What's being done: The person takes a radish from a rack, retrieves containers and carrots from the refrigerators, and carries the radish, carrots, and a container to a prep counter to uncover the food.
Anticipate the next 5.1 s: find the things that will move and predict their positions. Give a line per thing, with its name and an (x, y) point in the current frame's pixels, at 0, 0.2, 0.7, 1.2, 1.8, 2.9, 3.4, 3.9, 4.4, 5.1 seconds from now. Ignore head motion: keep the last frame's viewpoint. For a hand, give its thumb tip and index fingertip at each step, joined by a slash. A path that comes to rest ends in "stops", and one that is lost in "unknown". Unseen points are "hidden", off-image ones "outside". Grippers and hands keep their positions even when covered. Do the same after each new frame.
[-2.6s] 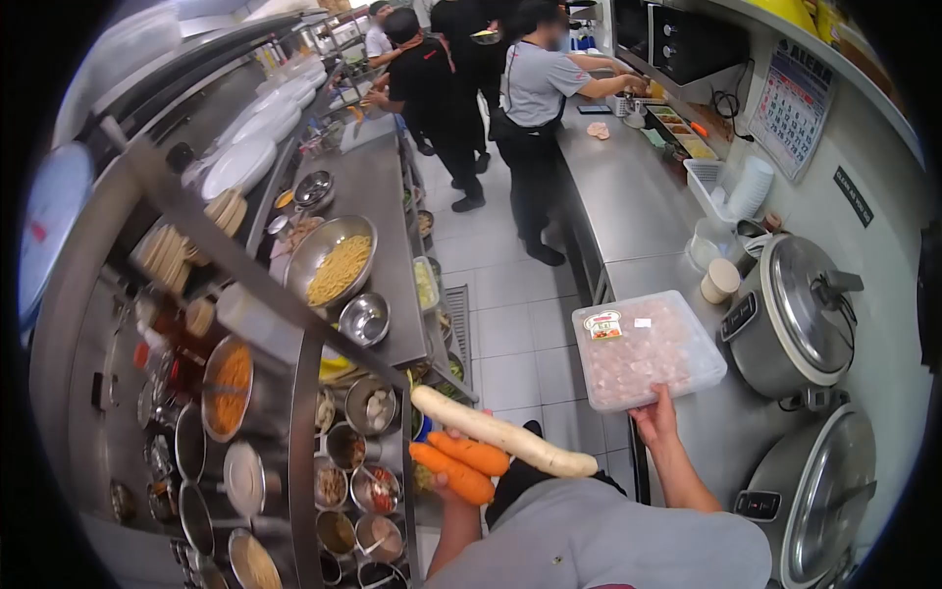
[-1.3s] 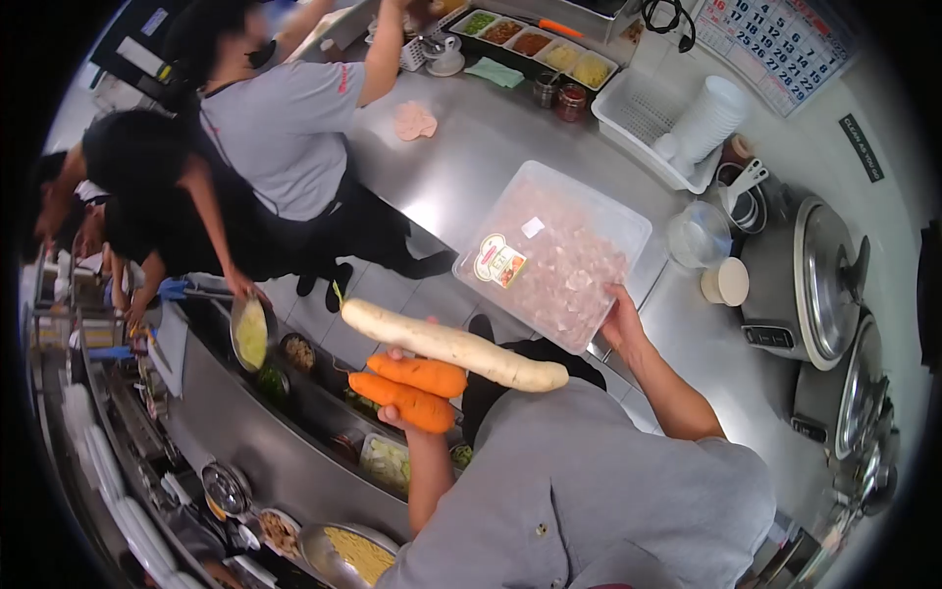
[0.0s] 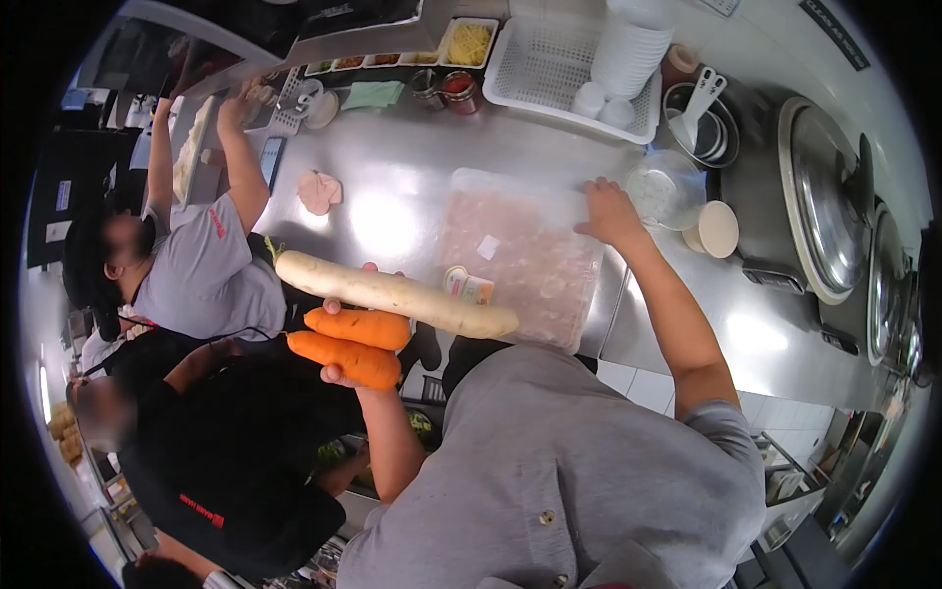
long white radish: (395, 294) (390, 301) (347, 300) (297, 273) (273, 279) (278, 352) (300, 431) (292, 486) (265, 522) (234, 493)
longer orange carrot: (346, 359) (344, 363) (317, 360) (277, 328) (259, 324) (272, 389) (295, 469) (303, 521) (283, 552) (254, 502)
shorter orange carrot: (361, 327) (358, 332) (328, 331) (286, 302) (266, 304) (276, 372) (296, 450) (294, 505) (273, 539) (247, 490)
clear plastic container of meat: (518, 265) (518, 265) (518, 265) (518, 265) (518, 265) (511, 260) (524, 268) (505, 312) (337, 418) (198, 433)
clear plastic lid with label: (518, 262) (518, 262) (515, 259) (460, 251) (461, 250) (519, 253) (524, 266) (502, 313) (328, 424) (191, 438)
left hand: (328, 372)/(333, 306) (331, 375)/(333, 313) (307, 368)/(311, 311) (273, 338)/(279, 286) (256, 335)/(264, 290) (271, 399)/(274, 349) (291, 476)/(283, 432) (294, 528)/(280, 497) (280, 559)/(263, 539) (254, 505)/(248, 488)
right hand: (575, 224)/(584, 190) (507, 202)/(508, 172) (464, 197)/(450, 170) (425, 197)/(418, 168) (430, 173)/(430, 162) (584, 294)/(590, 291) (582, 296)/(574, 281) (556, 365)/(558, 331) (381, 483)/(380, 441) (191, 439)/(196, 430)

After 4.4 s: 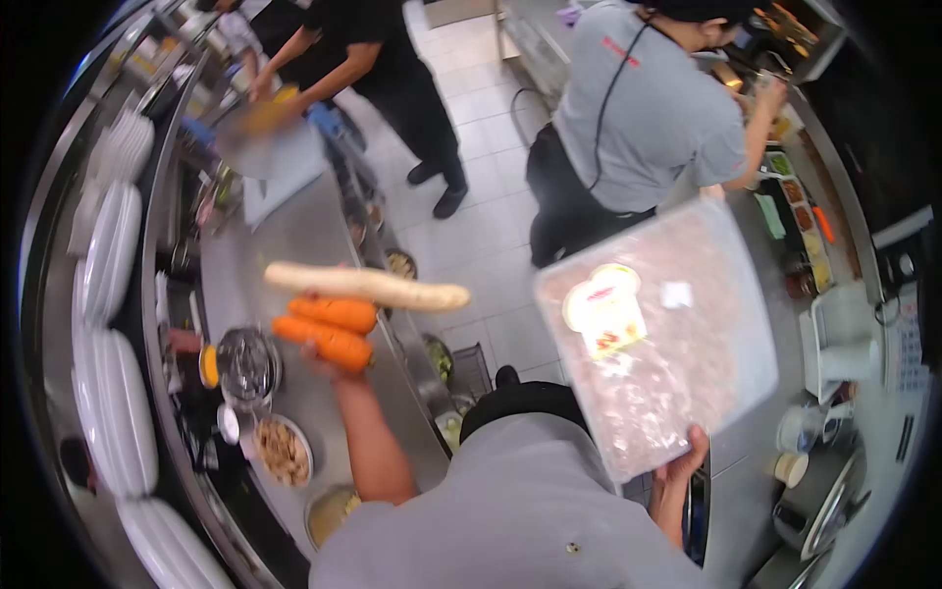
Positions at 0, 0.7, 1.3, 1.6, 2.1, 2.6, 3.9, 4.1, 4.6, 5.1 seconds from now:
long white radish: (368, 286) (323, 216) (446, 81) (467, 57) (464, 10) outside (272, 28) (268, 41) (256, 63) (258, 64)
longer orange carrot: (324, 342) (334, 205) (409, 38) (438, 16) outside outside (266, 12) (261, 23) (262, 40) (256, 36)
shorter orange carrot: (336, 312) (349, 223) (433, 76) (457, 50) (456, 0) outside hidden hidden hidden hidden
clear plastic container of meat: (656, 339) (412, 118) (512, 20) (522, 1) outside outside outside outside (296, 13) (276, 26)
clear plastic lid with label: (656, 336) (402, 47) outside outside outside outside outside outside outside (269, 6)
left hand: (307, 345)/(314, 291) (339, 244)/(346, 222) (422, 73)/(437, 67) (449, 43)/(460, 43) outside outside (266, 19)/(265, 25) (262, 30)/(262, 36) (258, 50)/(250, 58) (274, 26)/(276, 32)
right hand: (694, 429)/(685, 395) (477, 112)/(455, 116) (507, 14)/(513, 20) outside outside outside outside outside outside/(303, 2) (285, 6)/(283, 11)

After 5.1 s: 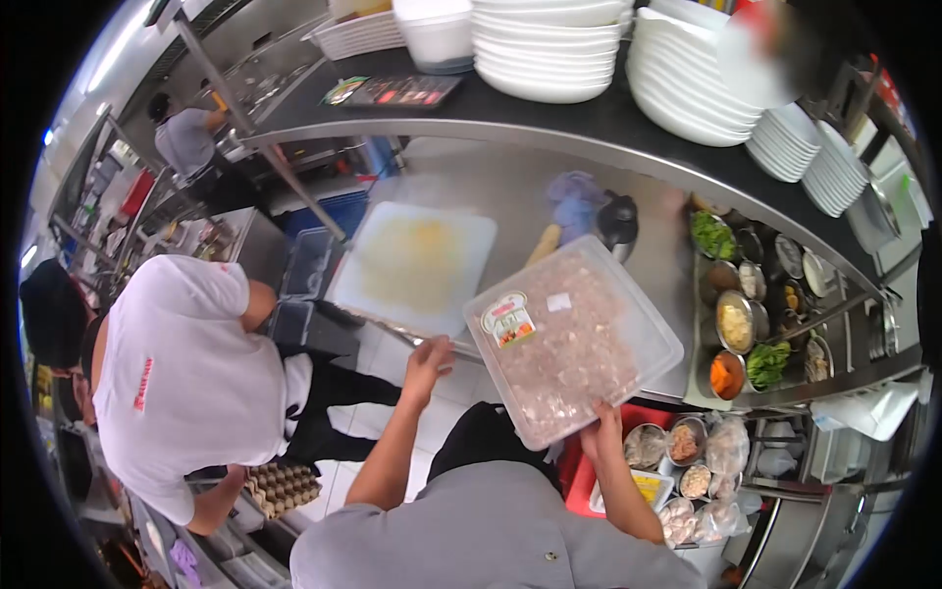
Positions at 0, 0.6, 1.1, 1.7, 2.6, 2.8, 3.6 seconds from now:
longer orange carrot: (539, 267) (503, 241) stops
clear plastic container of meat: (573, 342) (416, 282) (386, 266) (416, 287) (413, 289) (413, 289) (402, 286)
clear plastic lid with label: (573, 340) (399, 272) (401, 248) (591, 351) (644, 366) (615, 388) (540, 317)
left hand: (444, 340)/(447, 338) (368, 320)/(363, 312) (345, 267)/(349, 267) (357, 304)/(379, 320) (356, 305)/(369, 320) (356, 304)/(370, 317) (344, 313)/(366, 327)
right hand: (593, 403)/(596, 382) (443, 345)/(443, 346) (488, 279)/(493, 280) (660, 387)/(655, 397) (686, 416)/(685, 425) (674, 420)/(674, 433) (471, 287)/(465, 310)

